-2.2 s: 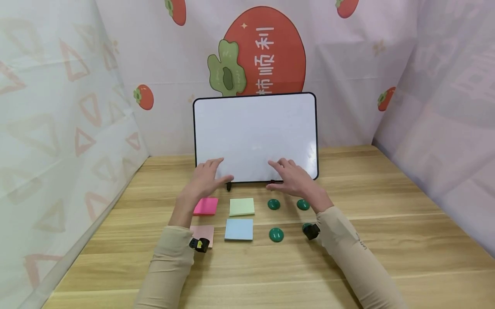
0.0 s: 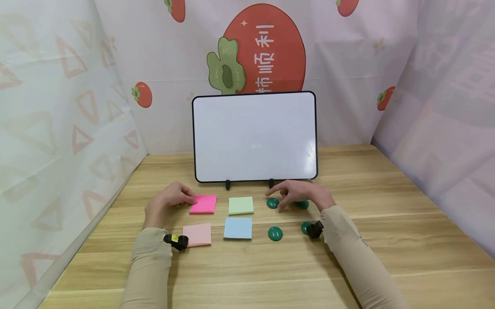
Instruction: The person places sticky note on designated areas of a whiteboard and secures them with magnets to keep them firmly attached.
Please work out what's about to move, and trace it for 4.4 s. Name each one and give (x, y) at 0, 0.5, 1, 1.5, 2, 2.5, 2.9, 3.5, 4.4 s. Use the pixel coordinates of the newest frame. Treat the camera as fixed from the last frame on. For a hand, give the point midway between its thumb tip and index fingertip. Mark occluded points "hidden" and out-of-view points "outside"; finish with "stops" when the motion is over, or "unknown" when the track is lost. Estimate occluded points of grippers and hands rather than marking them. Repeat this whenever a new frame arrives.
hot pink sticky note: (203, 204) (203, 204) (203, 204) (203, 204) (203, 203) (204, 201) (209, 192) (212, 169) (216, 146)
round green magnet: (272, 203) (273, 204) (272, 206) (273, 206) (271, 205) (270, 200) (270, 193) (268, 189) (261, 182)
left hand: (194, 202) (194, 202) (194, 202) (194, 202) (194, 202) (195, 199) (198, 189) (199, 164) (204, 138)
right hand: (272, 204) (273, 206) (273, 207) (274, 208) (271, 206) (271, 202) (271, 196) (268, 192) (262, 184)

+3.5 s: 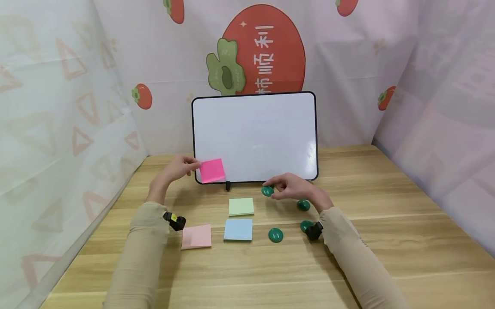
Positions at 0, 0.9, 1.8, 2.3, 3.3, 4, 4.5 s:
hot pink sticky note: (212, 171) (216, 147) stops
round green magnet: (268, 191) (261, 183) (237, 156) (222, 143) (218, 139) stops
left hand: (199, 166) (204, 139) (205, 140) (208, 141) (209, 141) (207, 140) (208, 148)
right hand: (267, 193) (262, 185) (237, 158) (222, 145) (218, 139) (220, 141) (230, 148)

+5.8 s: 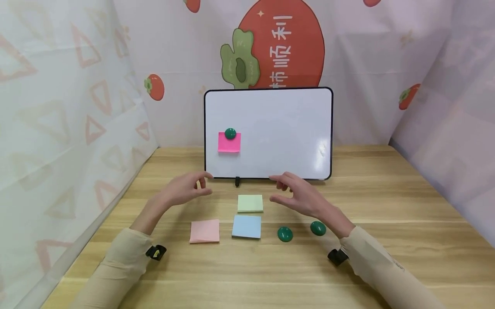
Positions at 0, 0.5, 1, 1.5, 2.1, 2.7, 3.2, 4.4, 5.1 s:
pale pink sticky note: (204, 232) (204, 232) (204, 232) (205, 231) (205, 227) (207, 227) (211, 227) (232, 198) (252, 168)
round green magnet: (285, 233) (285, 233) (285, 233) (285, 233) (285, 233) (285, 233) (285, 234) (284, 220) (279, 203)
left hand: (211, 187) (205, 203) (199, 213) (197, 226) (194, 230) (194, 231) (197, 229) (220, 197) (241, 168)
right hand: (270, 190) (275, 202) (280, 216) (282, 225) (284, 230) (285, 234) (285, 237) (285, 225) (280, 208)

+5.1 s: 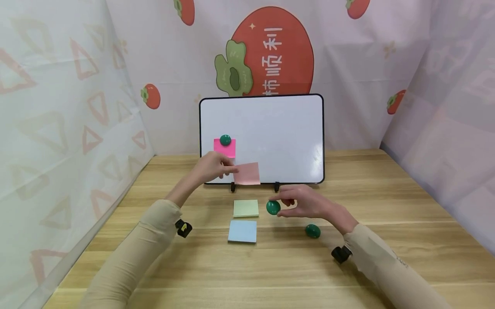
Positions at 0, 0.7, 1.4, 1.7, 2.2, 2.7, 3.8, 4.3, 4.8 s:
pale pink sticky note: (247, 173) (255, 153) (251, 146) stops
round green magnet: (273, 207) (268, 178) (261, 155) (261, 150) (257, 143) (252, 141) stops
left hand: (236, 173) (246, 152) (243, 144) (243, 143) (244, 142) (243, 141) (242, 139) (243, 139) (241, 152)
right hand: (275, 211) (270, 181) (263, 158) (262, 154) (257, 145) (252, 141) (251, 137) (249, 139) (257, 147)

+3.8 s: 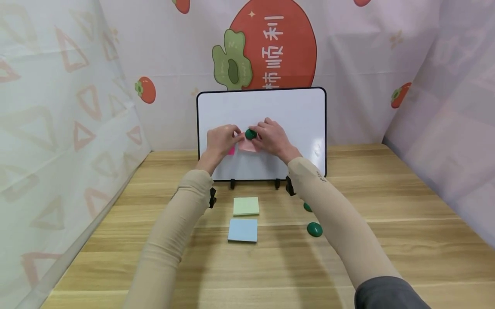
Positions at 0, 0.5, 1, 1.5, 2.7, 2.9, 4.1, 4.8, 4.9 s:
left hand: (242, 135) (242, 135) (240, 148) (236, 169) (239, 203) (239, 204) (234, 206) (235, 201) (235, 200)
right hand: (251, 133) (249, 135) (257, 143) (275, 156) (299, 180) (300, 184) (310, 200) (312, 207) (312, 207)

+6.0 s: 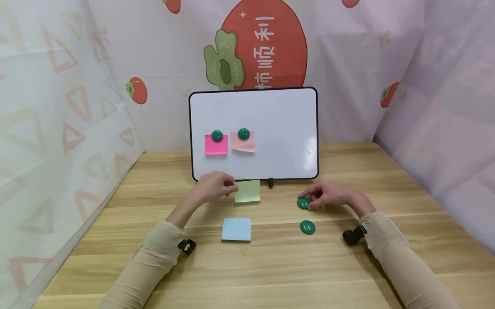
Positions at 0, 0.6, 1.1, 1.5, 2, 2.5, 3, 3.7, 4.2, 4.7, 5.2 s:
light green sticky note: (247, 191) (254, 175) (265, 155) (270, 144) stops
round green magnet: (303, 203) (303, 203) (303, 202) (303, 203) (303, 203) (303, 203) (301, 200) (296, 188) (290, 169) (282, 147) (274, 136)
left hand: (235, 193) (244, 174) (258, 153) (262, 140) stops
right hand: (304, 204) (304, 204) (304, 204) (304, 204) (304, 204) (303, 204) (302, 200) (297, 190) (291, 170) (284, 149) (276, 136)

